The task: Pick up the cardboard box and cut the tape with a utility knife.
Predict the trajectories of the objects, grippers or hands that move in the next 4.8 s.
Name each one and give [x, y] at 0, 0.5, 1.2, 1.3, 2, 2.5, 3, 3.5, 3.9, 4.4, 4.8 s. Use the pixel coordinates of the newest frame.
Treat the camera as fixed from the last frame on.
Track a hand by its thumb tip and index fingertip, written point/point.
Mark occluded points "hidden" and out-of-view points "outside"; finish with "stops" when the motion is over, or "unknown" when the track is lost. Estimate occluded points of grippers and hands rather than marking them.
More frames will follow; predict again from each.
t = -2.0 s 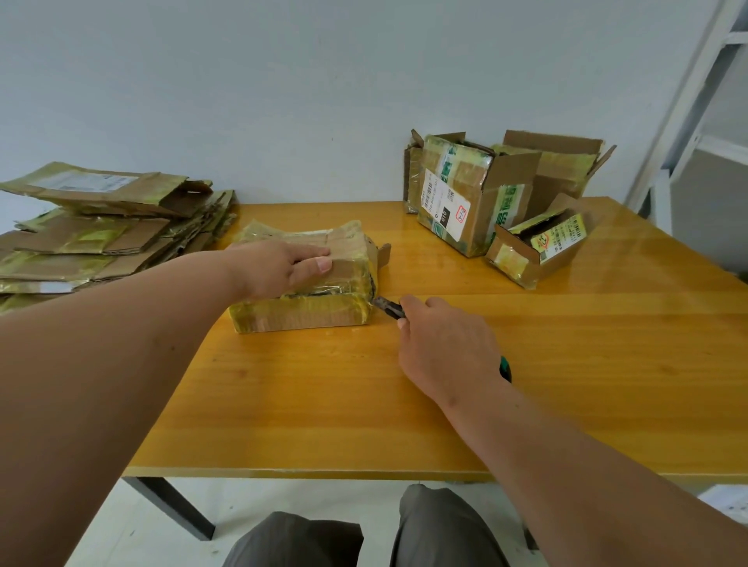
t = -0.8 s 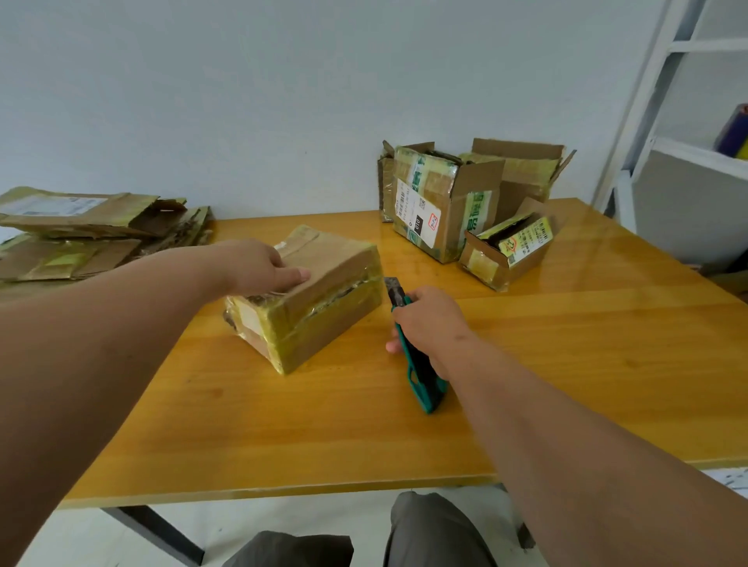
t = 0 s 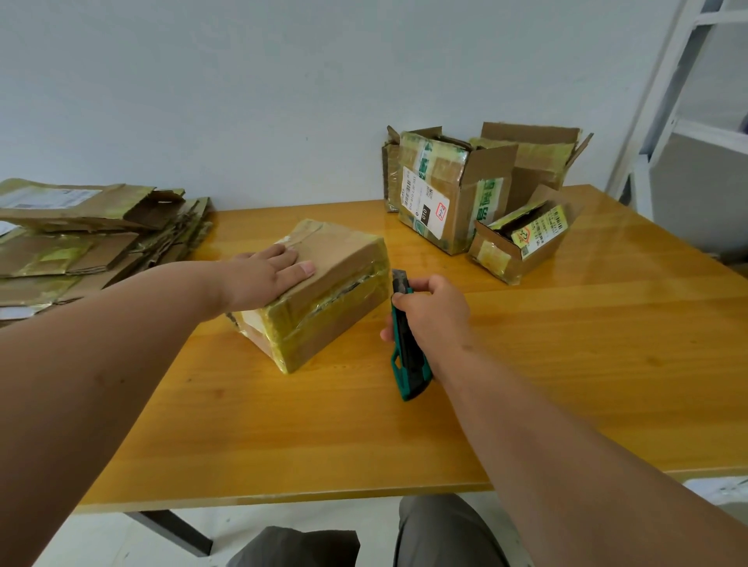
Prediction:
small brown cardboard box with yellow tape: [313, 295] [311, 294] [309, 293] [307, 293] [298, 295] [302, 300] [315, 292] [330, 272] [337, 274] [334, 276] [328, 273]
green utility knife: [408, 339] [394, 332] [334, 345] [339, 351] [364, 394] [369, 422] [434, 399] [450, 336] [441, 307] [434, 307] [428, 310]
left hand: [314, 266]/[303, 246] [325, 267]/[304, 252] [328, 267]/[303, 252] [330, 269]/[302, 254] [279, 331]/[286, 273] [282, 327]/[282, 268] [343, 299]/[308, 260] [346, 248]/[320, 233] [367, 253]/[342, 250] [368, 257]/[371, 234] [358, 260]/[362, 239]
right hand: [397, 298]/[403, 287] [386, 297]/[389, 284] [339, 307]/[338, 295] [332, 307]/[334, 297] [327, 353]/[322, 332] [325, 383]/[315, 361] [396, 358]/[381, 337] [430, 294]/[427, 256] [424, 277]/[414, 245] [425, 284]/[417, 240] [422, 296]/[406, 249]

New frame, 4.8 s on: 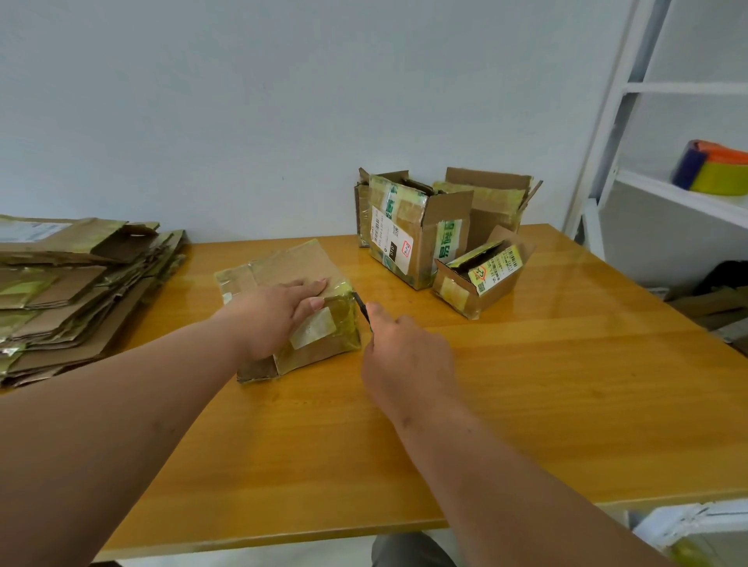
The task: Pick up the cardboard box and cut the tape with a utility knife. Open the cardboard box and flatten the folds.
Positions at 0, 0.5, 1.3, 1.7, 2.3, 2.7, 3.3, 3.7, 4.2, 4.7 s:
small brown cardboard box with yellow tape: [292, 309] [289, 310] [290, 308] [292, 309] [290, 310] [267, 312] [283, 322] [262, 319] [258, 320] [265, 333]
green utility knife: [383, 346] [388, 361] [400, 372] [392, 366] [391, 369] [415, 374] [443, 379] stops
left hand: [322, 296]/[328, 275] [321, 298]/[326, 278] [320, 301]/[327, 278] [321, 300]/[326, 278] [320, 301]/[328, 280] [289, 310]/[300, 288] [242, 319]/[280, 302] [239, 312]/[261, 303] [228, 312]/[256, 302] [245, 371]/[256, 299]
right hand: [380, 331]/[367, 287] [391, 351]/[366, 332] [392, 365]/[375, 361] [390, 359]/[368, 354] [388, 364]/[380, 372] [397, 363]/[383, 358] [389, 347]/[384, 331] [320, 367]/[292, 326] [317, 378]/[281, 360] [342, 383]/[303, 374]

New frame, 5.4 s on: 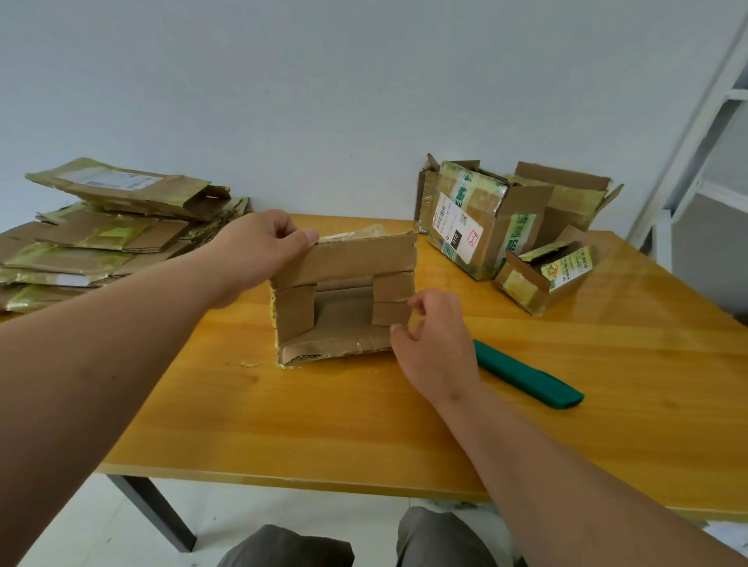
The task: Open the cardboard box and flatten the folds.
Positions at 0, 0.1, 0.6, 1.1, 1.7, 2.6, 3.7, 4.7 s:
small brown cardboard box with yellow tape: [344, 297] [343, 295] [342, 295] [343, 302] [338, 293] [329, 312] [307, 297] [309, 293]
left hand: [318, 229]/[302, 249] [316, 227]/[296, 241] [332, 246]/[303, 245] [315, 288]/[290, 245] [265, 317]/[294, 223] [296, 282]/[328, 284] [259, 287]/[288, 260] [303, 296]/[303, 254]
right hand: [393, 323]/[403, 302] [386, 309]/[417, 272] [365, 287]/[408, 252] [406, 293]/[408, 265] [418, 266]/[418, 240] [395, 303]/[404, 268] [357, 356]/[348, 359] [378, 311]/[373, 297]

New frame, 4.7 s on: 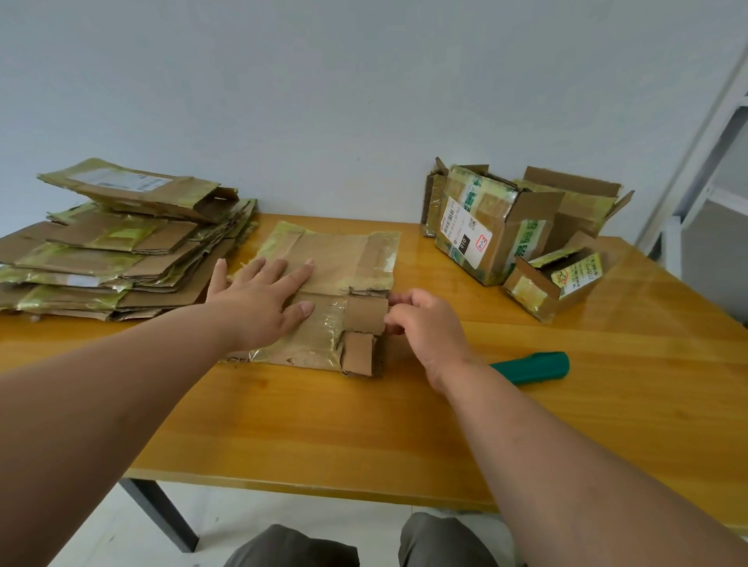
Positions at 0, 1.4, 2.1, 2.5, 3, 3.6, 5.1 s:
small brown cardboard box with yellow tape: [318, 297] [327, 298] [312, 289] [307, 280] [307, 278] [305, 272] [317, 318]
left hand: [313, 300]/[313, 257] [343, 294]/[341, 265] [305, 263]/[328, 256] [309, 252]/[327, 250] [304, 243]/[325, 240] [306, 239]/[317, 245] [339, 326]/[318, 290]
right hand: [387, 316]/[382, 302] [422, 322]/[410, 310] [386, 282]/[404, 272] [341, 281]/[382, 263] [336, 272]/[380, 256] [370, 249]/[369, 272] [340, 318]/[352, 300]

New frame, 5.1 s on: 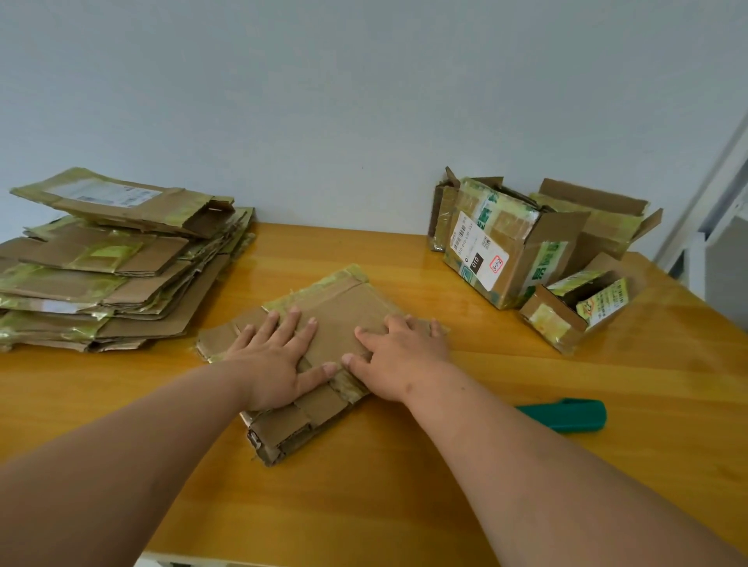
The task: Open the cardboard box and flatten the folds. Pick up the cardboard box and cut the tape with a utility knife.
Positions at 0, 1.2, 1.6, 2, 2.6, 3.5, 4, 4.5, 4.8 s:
small brown cardboard box with yellow tape: [318, 357] [304, 378] [304, 374] [291, 314] [292, 245] [325, 235] stops
cardboard box with white label and green-printed tape: [510, 243] [510, 243] [510, 243] [510, 243] [510, 243] [484, 243] [399, 256] [366, 344] [372, 344]
left hand: [342, 365]/[319, 316] [325, 413]/[311, 355] [290, 477]/[305, 360] [311, 397]/[300, 323] [311, 302]/[290, 275] [396, 280]/[397, 242] [395, 248]/[350, 198] [350, 285]/[323, 241] [419, 374]/[409, 296]
right hand: [343, 351]/[356, 327] [327, 396]/[357, 347] [329, 391]/[352, 341] [319, 344]/[334, 325] [310, 303]/[319, 282] [510, 240]/[511, 224] [472, 226]/[474, 222] [435, 297]/[437, 277] [509, 336]/[487, 322]

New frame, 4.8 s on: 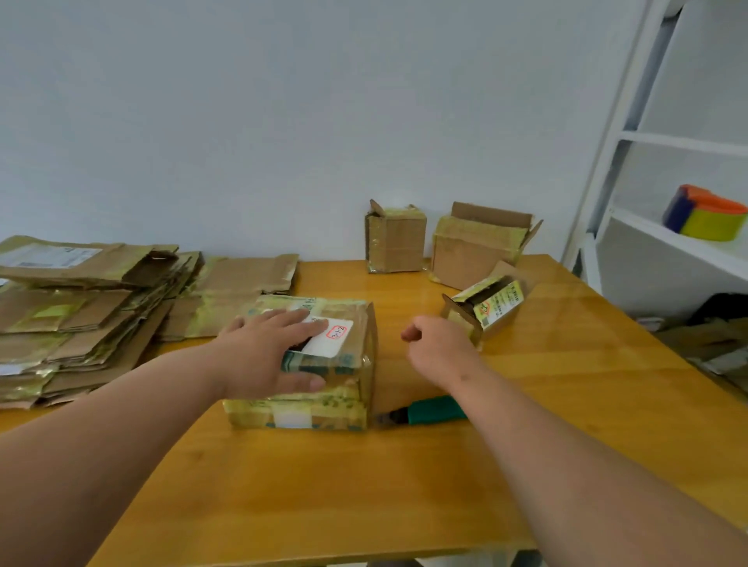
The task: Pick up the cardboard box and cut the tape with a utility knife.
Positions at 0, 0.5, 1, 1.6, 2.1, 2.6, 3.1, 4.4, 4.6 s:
green utility knife: [437, 410] [442, 395] [434, 348] [419, 336] [410, 336] [427, 355] [442, 385] [440, 344] [446, 349]
cardboard box with white label and green-printed tape: [304, 365] [305, 358] [309, 342] [312, 339] [312, 338] [312, 338] [311, 336] [336, 330] [336, 325]
left hand: [328, 384]/[327, 319] [339, 326]/[332, 313] [353, 305]/[333, 295] [357, 290]/[331, 293] [354, 287]/[330, 295] [359, 291]/[333, 298] [365, 293]/[335, 299] [355, 334]/[340, 298] [362, 330]/[340, 300]
right hand: [415, 342]/[400, 332] [414, 390]/[410, 379] [423, 334]/[411, 322] [409, 316]/[401, 302] [401, 317]/[392, 318] [414, 337]/[407, 344] [422, 366]/[418, 375] [430, 322]/[429, 299] [438, 333]/[433, 311]

